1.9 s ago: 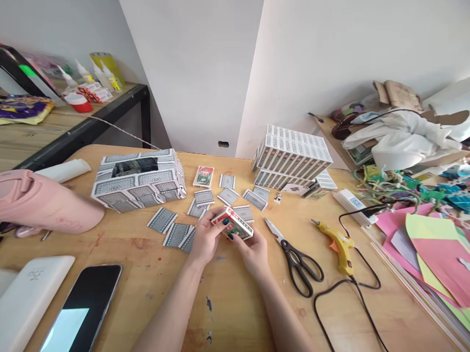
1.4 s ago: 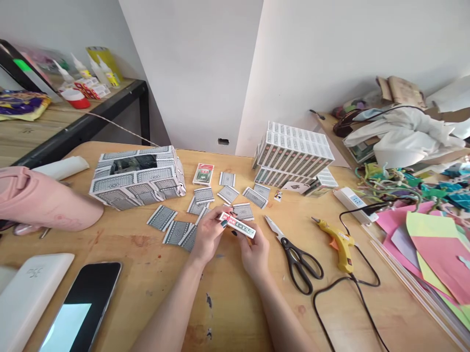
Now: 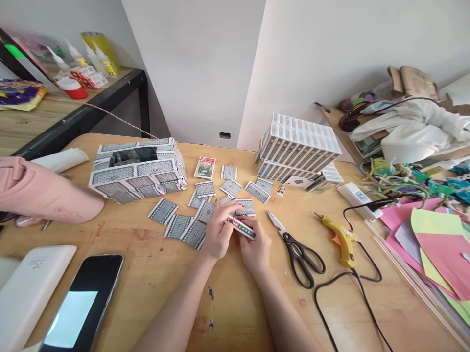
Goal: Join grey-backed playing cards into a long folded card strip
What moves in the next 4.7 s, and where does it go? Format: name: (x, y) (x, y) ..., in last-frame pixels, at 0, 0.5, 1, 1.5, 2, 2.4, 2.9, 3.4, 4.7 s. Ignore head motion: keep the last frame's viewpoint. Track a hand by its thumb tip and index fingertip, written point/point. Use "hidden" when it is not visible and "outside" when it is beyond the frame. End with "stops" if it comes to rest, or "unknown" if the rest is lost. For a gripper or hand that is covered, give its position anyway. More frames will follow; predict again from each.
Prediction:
left hand: (232, 223)/(244, 210) (230, 221)/(238, 218) (227, 225)/(229, 223) (228, 221)/(231, 207) (227, 223)/(229, 221) (224, 223)/(228, 212) (223, 216)/(223, 207) (235, 217)/(238, 217) (214, 222)/(221, 211)

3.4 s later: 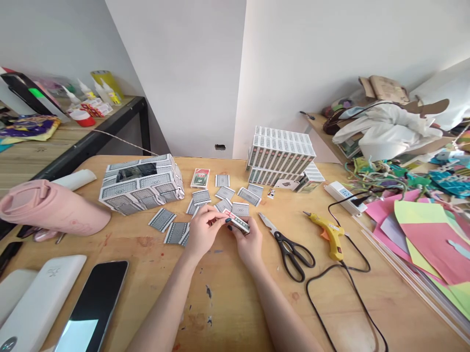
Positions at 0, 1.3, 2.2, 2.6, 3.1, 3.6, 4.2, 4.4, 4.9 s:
red and green playing card box: (236, 221) (229, 233) (230, 233) (235, 233) (238, 229) (241, 216) (237, 221) stops
left hand: (226, 219)/(229, 219) (208, 225)/(214, 214) (206, 218)/(215, 216) (213, 232)/(225, 228) (212, 230)/(220, 229) (202, 231)/(207, 230) (150, 172)/(149, 177) unknown
right hand: (234, 226)/(236, 223) (235, 226)/(234, 225) (237, 227)/(239, 222) (243, 222)/(241, 213) (246, 219)/(245, 210) (252, 213)/(250, 207) (246, 215)/(245, 210) (247, 214)/(245, 210) (246, 214)/(242, 207)

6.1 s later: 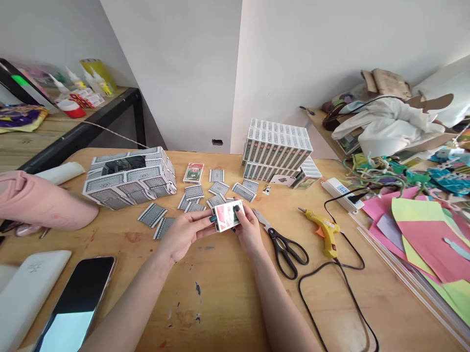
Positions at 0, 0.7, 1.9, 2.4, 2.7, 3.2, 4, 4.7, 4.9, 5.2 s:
red and green playing card box: (228, 215) (229, 216) (225, 220) (225, 220) (228, 219) (223, 229) (222, 223) (217, 220) stops
left hand: (215, 218)/(221, 210) (218, 219)/(221, 213) (220, 227)/(225, 225) (218, 228)/(224, 225) (217, 229)/(224, 229) (221, 231)/(219, 219) (213, 231)/(219, 218) (209, 223)/(209, 215) (207, 223)/(209, 218) (208, 230)/(206, 222)
right hand: (238, 210)/(235, 199) (238, 210)/(234, 201) (235, 211)/(231, 202) (235, 211)/(230, 201) (237, 209)/(230, 204) (226, 214)/(219, 223) (223, 222)/(222, 227) (233, 215)/(220, 215) (229, 216)/(218, 218) (229, 220)/(225, 217)

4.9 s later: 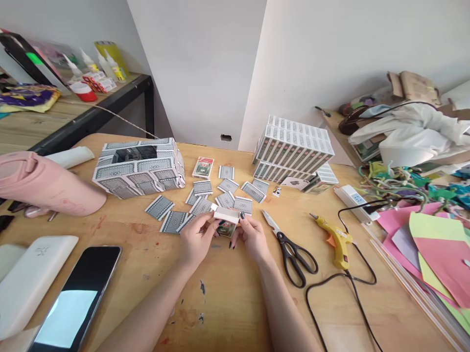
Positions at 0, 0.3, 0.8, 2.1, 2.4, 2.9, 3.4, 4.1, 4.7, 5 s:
red and green playing card box: (226, 220) (227, 223) (224, 211) (230, 209) (228, 207) (229, 207) (232, 209) (239, 207) (245, 210) (276, 209)
left hand: (217, 221)/(218, 216) (217, 228)/(216, 220) (217, 229)/(214, 218) (227, 229)/(234, 220) (225, 226)/(232, 216) (224, 227)/(219, 203) (218, 225)/(221, 207) (227, 219)/(222, 207) (231, 224)/(229, 209) (225, 228)/(228, 211)
right hand: (240, 216)/(228, 217) (241, 220)/(236, 217) (240, 220)/(234, 205) (253, 215)/(246, 214) (250, 215)/(245, 213) (246, 217)/(241, 205) (240, 218)/(238, 210) (239, 217)/(238, 210) (250, 214)/(248, 214) (275, 212)/(275, 209)

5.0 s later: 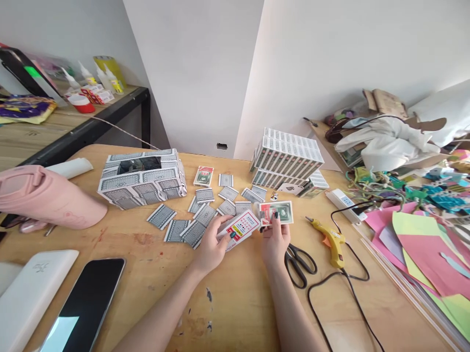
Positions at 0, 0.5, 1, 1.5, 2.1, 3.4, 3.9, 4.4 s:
red and green playing card box: (276, 213) (263, 216) (241, 223) (267, 213) (227, 200) hidden hidden (140, 165)
deck of playing cards: (239, 229) (230, 225) (228, 232) (227, 229) (228, 231) (228, 231) (228, 231) (233, 229)
left hand: (229, 234)/(231, 217) (226, 230)/(230, 217) (229, 229)/(228, 228) (219, 225)/(220, 227) (215, 208)/(215, 196) (177, 186)/(162, 174) (174, 184)/(158, 175) (233, 242)/(229, 221)
right hand: (275, 216)/(275, 214) (268, 219)/(272, 211) (247, 227)/(255, 216) (272, 218)/(272, 216) (254, 223)/(254, 215) (251, 222)/(248, 220) (253, 220)/(250, 219) (248, 221)/(244, 231)

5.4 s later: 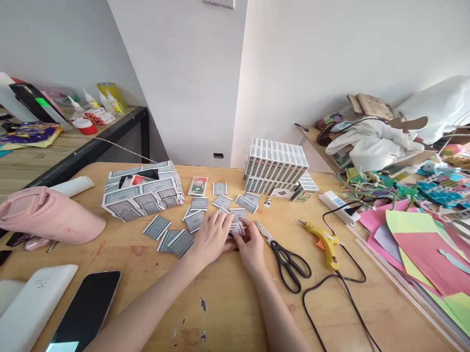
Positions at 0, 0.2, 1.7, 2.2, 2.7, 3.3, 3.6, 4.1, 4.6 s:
deck of playing cards: (234, 228) (228, 230) (226, 178) (226, 193) stops
joker playing card: hidden hidden (226, 178) (226, 193) (226, 192) (227, 190) (236, 222) (242, 217) (242, 219)
folded grey-backed card: (221, 215) (221, 215) (221, 215) (221, 215) (221, 215) (221, 215) (221, 215) (227, 252) (222, 226)
left hand: (233, 240)/(234, 219) (219, 237)/(228, 220) (218, 181)/(223, 174) (220, 195)/(223, 187) unknown
right hand: (235, 233)/(239, 221) (237, 236)/(237, 226) (241, 235)/(236, 232) (239, 235)/(234, 232) (238, 235)/(233, 232) (239, 232)/(234, 230) (246, 224)/(242, 224) (251, 220)/(251, 225) (250, 225)/(251, 231)

